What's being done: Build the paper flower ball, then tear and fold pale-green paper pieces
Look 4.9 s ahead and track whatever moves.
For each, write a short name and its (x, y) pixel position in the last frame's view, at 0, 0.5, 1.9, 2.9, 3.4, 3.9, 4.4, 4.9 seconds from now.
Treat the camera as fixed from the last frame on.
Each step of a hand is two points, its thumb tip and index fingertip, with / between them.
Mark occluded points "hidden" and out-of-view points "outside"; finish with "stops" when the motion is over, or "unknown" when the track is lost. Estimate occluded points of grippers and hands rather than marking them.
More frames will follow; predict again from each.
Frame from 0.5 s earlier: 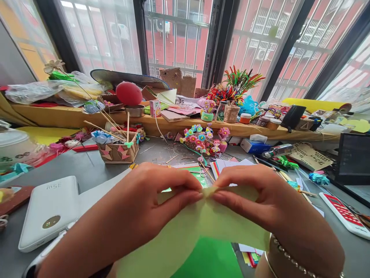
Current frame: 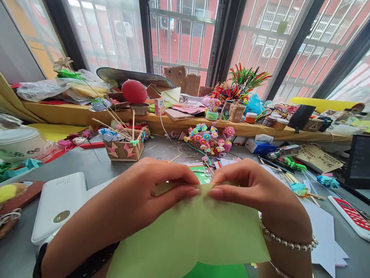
pale-green paper piece: (232, 228) (238, 231) (243, 221) (251, 242) (252, 244) (253, 242) (249, 235) (245, 218)
pale-green paper piece: (162, 239) (165, 237) (181, 207) (165, 241) (162, 244) (163, 244) (161, 240) (161, 208)
left hand: (194, 189)/(200, 197) (200, 188)/(204, 191) (202, 176)/(205, 183) (200, 198)/(181, 195) (198, 197)/(176, 200) (199, 194)/(174, 197) (197, 193)/(170, 199) (177, 169)/(176, 150)
right hand: (211, 197)/(209, 204) (215, 193)/(212, 201) (219, 184)/(210, 186) (223, 207)/(226, 204) (225, 209)/(230, 206) (225, 207)/(229, 205) (227, 202)/(229, 199) (227, 182)/(227, 180)

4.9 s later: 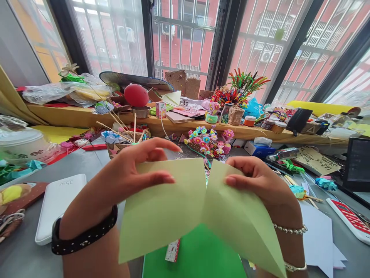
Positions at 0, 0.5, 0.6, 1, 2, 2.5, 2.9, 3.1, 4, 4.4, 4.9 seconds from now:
pale-green paper piece: (242, 216) (222, 173) (218, 154) (231, 134) (244, 129) (232, 141) (231, 141) (229, 142) (226, 142) (226, 142) (230, 142)
pale-green paper piece: (164, 207) (177, 141) (169, 132) (168, 126) (170, 115) (159, 114) (151, 116) (148, 115) (137, 117) (140, 116) (158, 112)
left hand: (179, 170)/(178, 153) (169, 143)/(168, 140) (163, 136)/(162, 131) (162, 130)/(157, 128) (142, 121)/(146, 116) (192, 133)/(178, 120) (191, 134)/(176, 121) (190, 135)/(172, 116) (191, 134)/(163, 111) (190, 133)/(161, 111) (192, 134)/(177, 116)
right hand: (225, 183)/(226, 181) (230, 159)/(228, 156) (232, 155)/(230, 149) (232, 146)/(229, 141) (242, 141)/(241, 137) (231, 146)/(228, 142) (229, 143)/(225, 142) (229, 144)/(225, 141) (221, 147)/(217, 145) (221, 146)/(215, 145) (225, 144)/(224, 142)

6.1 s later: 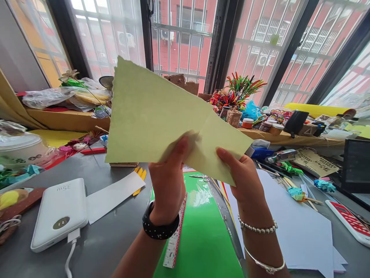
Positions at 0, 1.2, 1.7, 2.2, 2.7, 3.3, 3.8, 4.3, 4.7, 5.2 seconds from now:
pale-green paper piece: (221, 147) (222, 142) (221, 143) (221, 136) (220, 136) (222, 135) (221, 134) (213, 136) (217, 131) (219, 131)
pale-green paper piece: (154, 116) (163, 112) (160, 116) (161, 108) (160, 115) (164, 106) (160, 114) (149, 103) (144, 107) hidden
left hand: (188, 139)/(175, 127) (191, 140)/(185, 134) (189, 140)/(184, 135) (189, 140)/(185, 134) (187, 139)/(183, 132) (188, 140)/(185, 133) (187, 141)/(178, 132) (186, 140)/(179, 131) (185, 138)/(177, 131) (179, 136)/(174, 133)

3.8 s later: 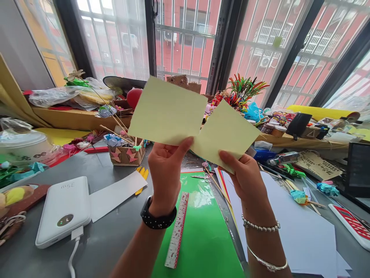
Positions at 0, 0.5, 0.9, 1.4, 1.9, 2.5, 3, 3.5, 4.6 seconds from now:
pale-green paper piece: (225, 134) (217, 137) (221, 131) (223, 132) (233, 130) (214, 165) (199, 179) (190, 180) (206, 202)
pale-green paper piece: (168, 113) (158, 102) hidden hidden (184, 129) (202, 210) stops
left hand: (192, 140)/(183, 132) (190, 139)/(184, 130) (190, 138)/(182, 131) (184, 135)/(179, 132) (185, 143)/(184, 142) (198, 177)/(198, 177) (189, 174)/(194, 180) (188, 176)/(190, 177) (201, 187)/(200, 186)
right hand: (220, 153)/(221, 148) (222, 151)/(219, 147) (219, 153)/(218, 149) (220, 151)/(219, 148) (233, 145)/(228, 143) (214, 174)/(212, 171) (213, 184)/(203, 168) (192, 198)/(190, 178) (207, 182)/(208, 184)

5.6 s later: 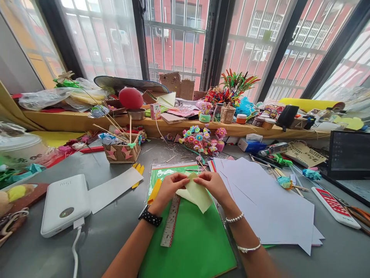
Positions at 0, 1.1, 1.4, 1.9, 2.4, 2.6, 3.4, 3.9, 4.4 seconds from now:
pale-green paper piece: (198, 193) (198, 195) (191, 187) (188, 173) (189, 171) (190, 172) (192, 175) (193, 182) (192, 188)
left hand: (191, 180)/(190, 181) (192, 184)/(193, 186) (184, 175)/(184, 176) (189, 176)/(189, 178) (193, 180)/(191, 184) (193, 181)/(192, 185) (190, 179)/(190, 179) stops
right hand: (194, 180)/(195, 181) (192, 189)/(195, 191) (199, 183)/(202, 186) (197, 175)/(198, 179) (195, 175)/(195, 179) (195, 176)/(193, 179) (194, 179)/(196, 180) (195, 178)/(198, 179) (195, 178)/(200, 180)

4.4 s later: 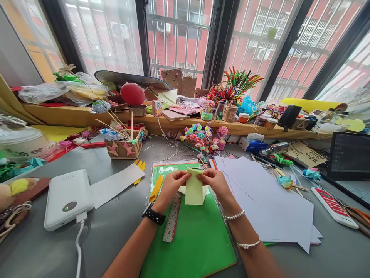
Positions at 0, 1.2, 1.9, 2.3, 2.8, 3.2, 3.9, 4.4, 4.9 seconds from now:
pale-green paper piece: (194, 186) (195, 184) (192, 185) (188, 177) (193, 185) (193, 180) (192, 182) (194, 185) (194, 184)
left hand: (194, 176)/(194, 177) (192, 175)/(192, 176) (187, 172)/(186, 174) (180, 167)/(179, 169) (189, 173)/(189, 175) (186, 170)/(185, 172) (184, 173)/(187, 175) (190, 176)/(193, 178) (191, 178)/(194, 176)
right hand: (197, 176)/(202, 178) (199, 171)/(198, 173) (197, 178)/(195, 180) (207, 174)/(205, 177) (199, 178)/(196, 181) (206, 169)/(203, 171) (202, 176)/(199, 178) (197, 177)/(194, 179) (197, 177)/(194, 178)

